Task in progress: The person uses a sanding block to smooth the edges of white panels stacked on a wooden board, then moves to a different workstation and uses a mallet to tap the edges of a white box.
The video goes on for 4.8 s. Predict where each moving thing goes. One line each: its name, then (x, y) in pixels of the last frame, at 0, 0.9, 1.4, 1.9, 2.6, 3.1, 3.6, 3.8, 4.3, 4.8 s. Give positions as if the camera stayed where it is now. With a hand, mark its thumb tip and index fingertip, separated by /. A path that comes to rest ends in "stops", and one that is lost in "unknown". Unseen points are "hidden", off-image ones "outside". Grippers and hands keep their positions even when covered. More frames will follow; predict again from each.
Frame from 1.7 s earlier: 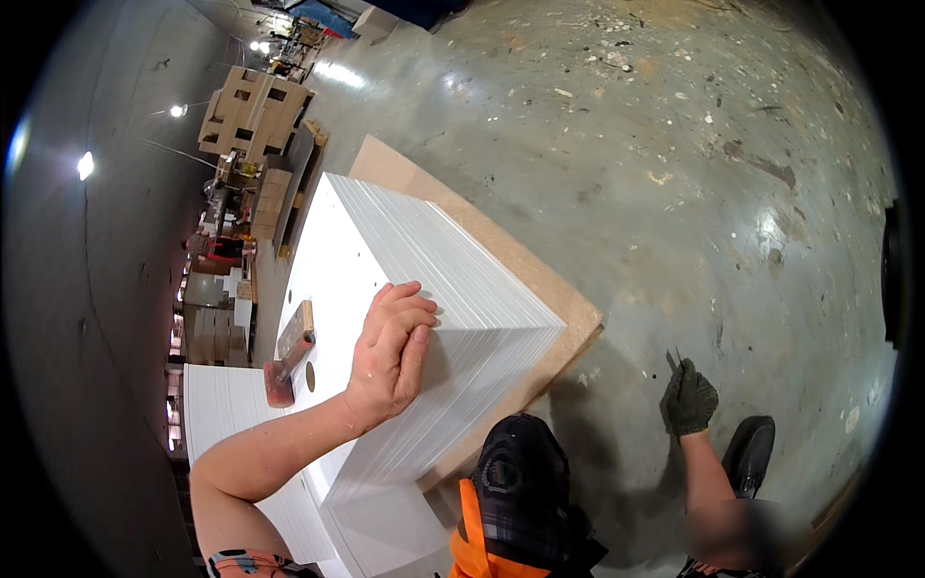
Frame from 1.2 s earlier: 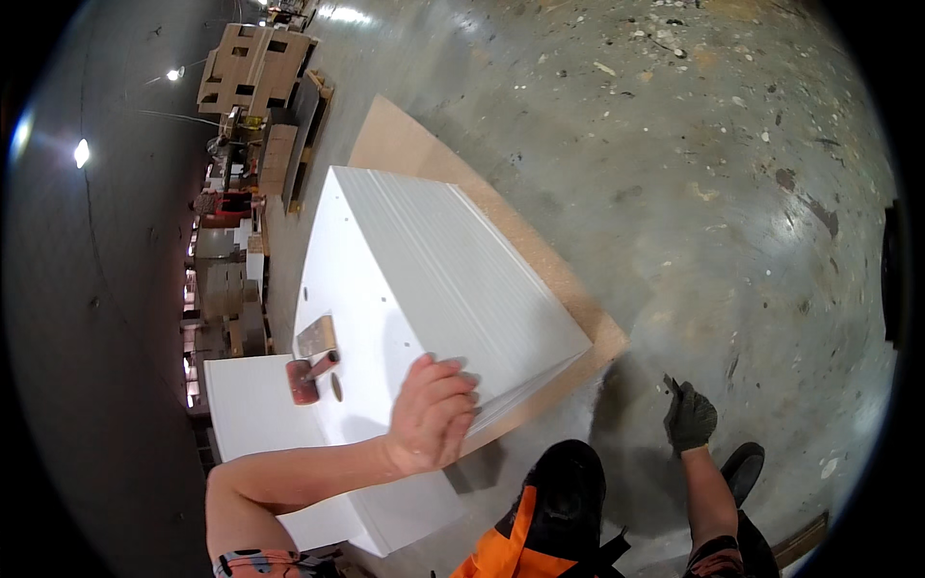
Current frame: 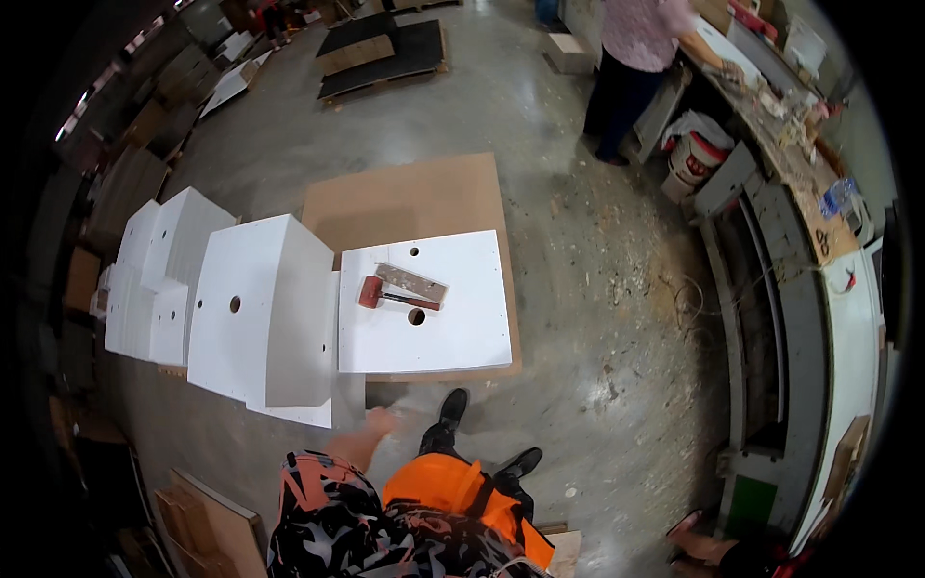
left hand: (392, 417)/(388, 417) (375, 434)/(374, 441) (387, 445)/(384, 448) (399, 512)/(398, 518) (451, 428)/(444, 436) (525, 294)/(510, 301) (520, 254)/(494, 252) (506, 240)/(486, 231) (501, 247)/(500, 245) (504, 246)/(504, 240)
right hand: (674, 533)/(682, 530) (679, 534)/(686, 533) (684, 553)/(689, 551) (705, 558)/(709, 557) (719, 516)/(722, 517) (721, 411)/(725, 409) (635, 246)/(634, 245) (593, 244)/(595, 245) stops

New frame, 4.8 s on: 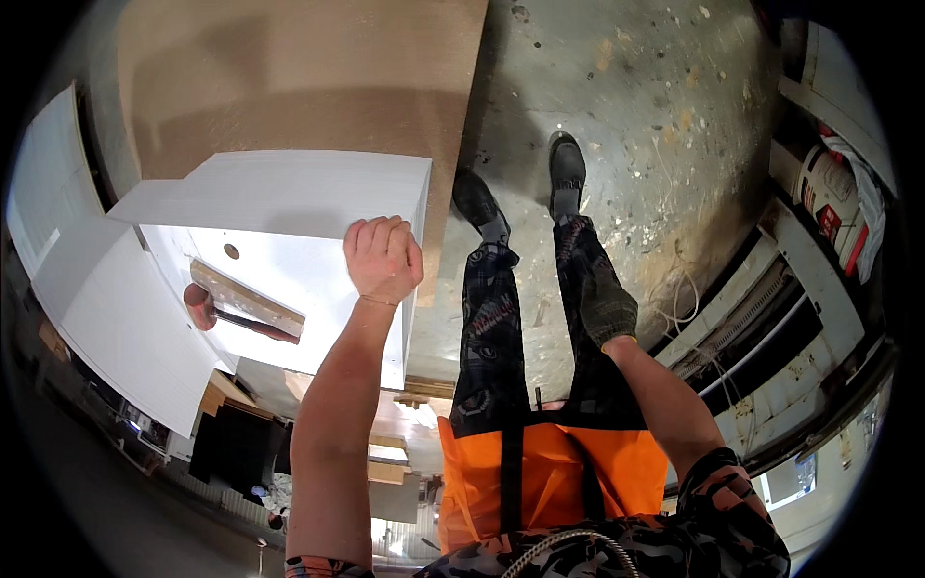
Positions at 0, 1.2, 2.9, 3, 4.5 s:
thin black blade: hidden (449, 220) (260, 251) (262, 252) (182, 51)
left hand: (405, 237)/(408, 224) (399, 241)/(394, 231) (461, 238)/(450, 212) (458, 237)/(444, 211) (194, 207)/(165, 237)
right hand: (590, 280)/(596, 272) (465, 234)/(460, 230) (268, 240)/(250, 243) (268, 240)/(250, 242) (178, 49)/(193, 41)

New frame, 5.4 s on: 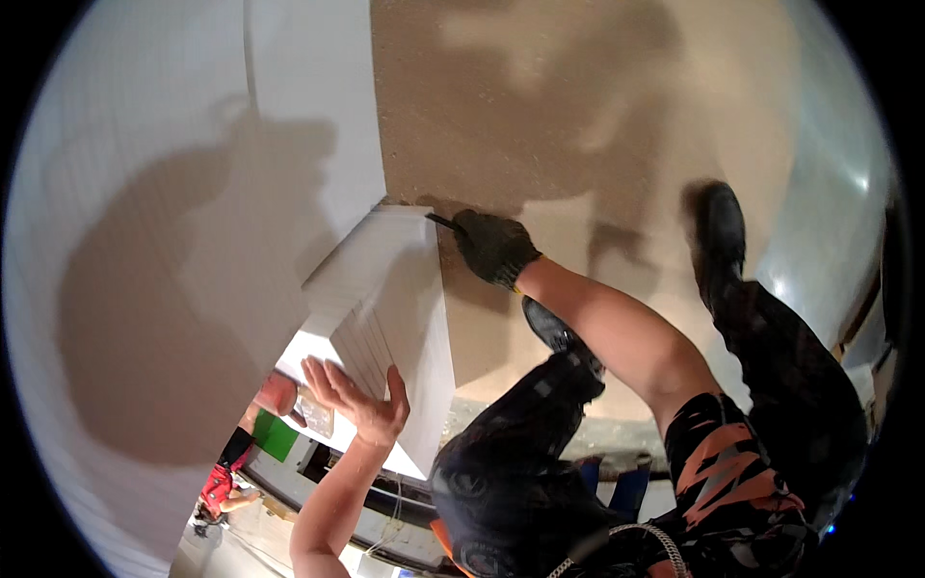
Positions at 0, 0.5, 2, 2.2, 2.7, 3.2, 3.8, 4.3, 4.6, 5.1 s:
red rubber mallet: (276, 394) (276, 394) (276, 394) (276, 394) (276, 394) (276, 394) (303, 469) (510, 226) (411, 197) (341, 243)
thin black blade: (444, 223) (456, 257) (467, 249) (472, 261) (494, 268) (493, 275) stops
left hand: (383, 370)/(324, 361) (363, 372)/(295, 373) (359, 313)/(338, 308) (353, 304)/(345, 305) (344, 304)/(341, 307) (267, 412)/(253, 411) (311, 482)/(295, 484) (495, 361)/(484, 349) (354, 358)/(309, 363) (347, 357)/(285, 345)
right hand: (462, 233)/(463, 228) (480, 250)/(480, 242) (491, 245)/(496, 239) (494, 254)/(497, 245) (502, 268)/(510, 256) (499, 273)/(484, 249) (503, 297)/(477, 263) (462, 324)/(458, 301) (442, 233)/(437, 221) (394, 262)/(384, 246)

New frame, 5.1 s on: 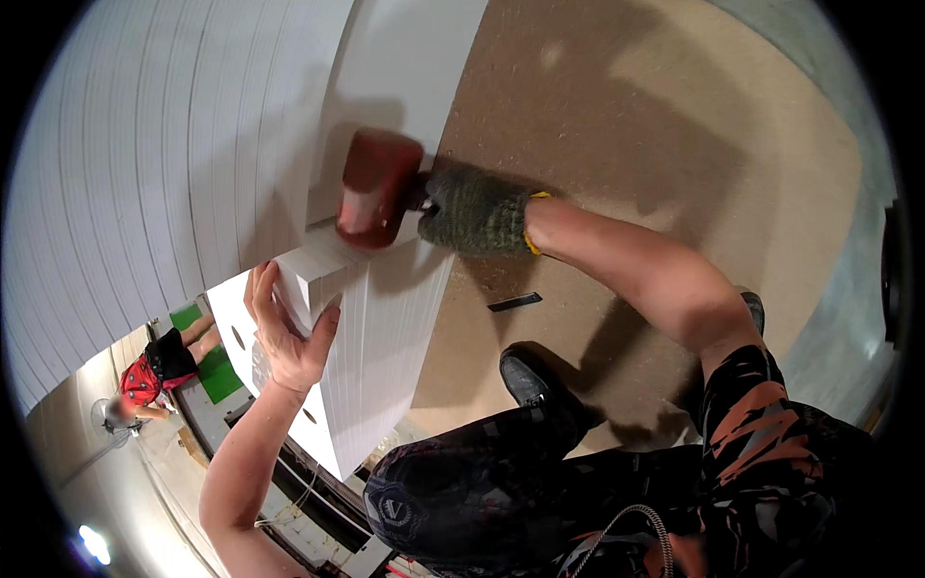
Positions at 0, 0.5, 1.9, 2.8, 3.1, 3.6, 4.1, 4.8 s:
red rubber mallet: (380, 189) (376, 169) (343, 206) (469, 193) (432, 183) (428, 360) (403, 334) (420, 338)
left hand: (329, 311)/(269, 263) (329, 316)/(266, 266) (330, 312)/(286, 259) (335, 309)/(301, 264) (331, 305)/(295, 263) (268, 293)/(262, 255) (266, 302)/(254, 262) (264, 306)/(255, 263)
right hand: (427, 229)/(422, 212) (422, 217)/(410, 200) (396, 234)/(372, 218) (489, 227)/(488, 210) (466, 226)/(462, 204) (414, 360)/(405, 322) (412, 315)/(381, 305) (423, 309)/(389, 289)

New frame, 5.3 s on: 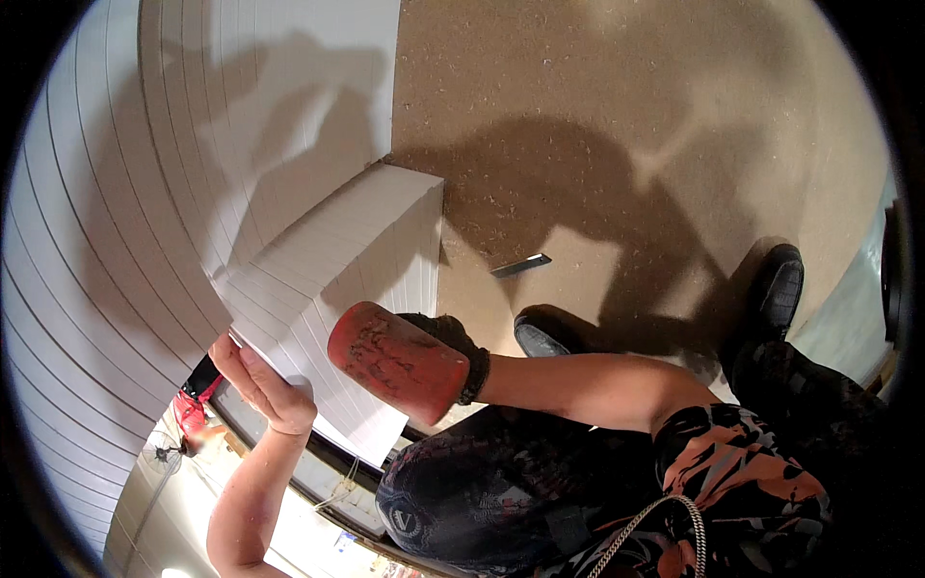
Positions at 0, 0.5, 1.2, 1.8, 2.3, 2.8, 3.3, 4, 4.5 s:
red rubber mallet: (397, 363) (381, 377) (370, 124) (301, 210) (305, 214) (300, 145) (321, 188) (269, 204) (275, 231)
right hand: (370, 364)/(341, 352) (385, 388)/(360, 348) (405, 163)/(401, 148) (284, 231)/(290, 216) (290, 238)/(297, 225) (300, 230)/(306, 217) (315, 216)/(316, 202) (308, 231)/(308, 220) (312, 233)/(312, 224)

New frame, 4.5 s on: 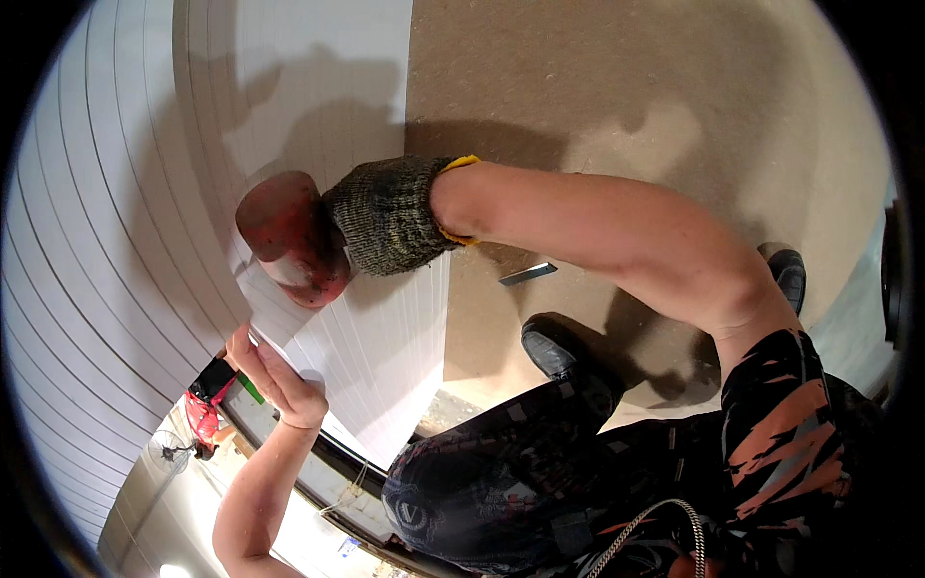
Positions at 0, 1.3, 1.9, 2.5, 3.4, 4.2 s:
red rubber mallet: (293, 238) (328, 220) (308, 223) (347, 202) (373, 150) (419, 165)
right hand: (327, 242)/(328, 234) (359, 231)/(360, 223) (332, 243)/(334, 235) (372, 216)/(375, 210) (385, 195)/(391, 191) (425, 163)/(432, 164)

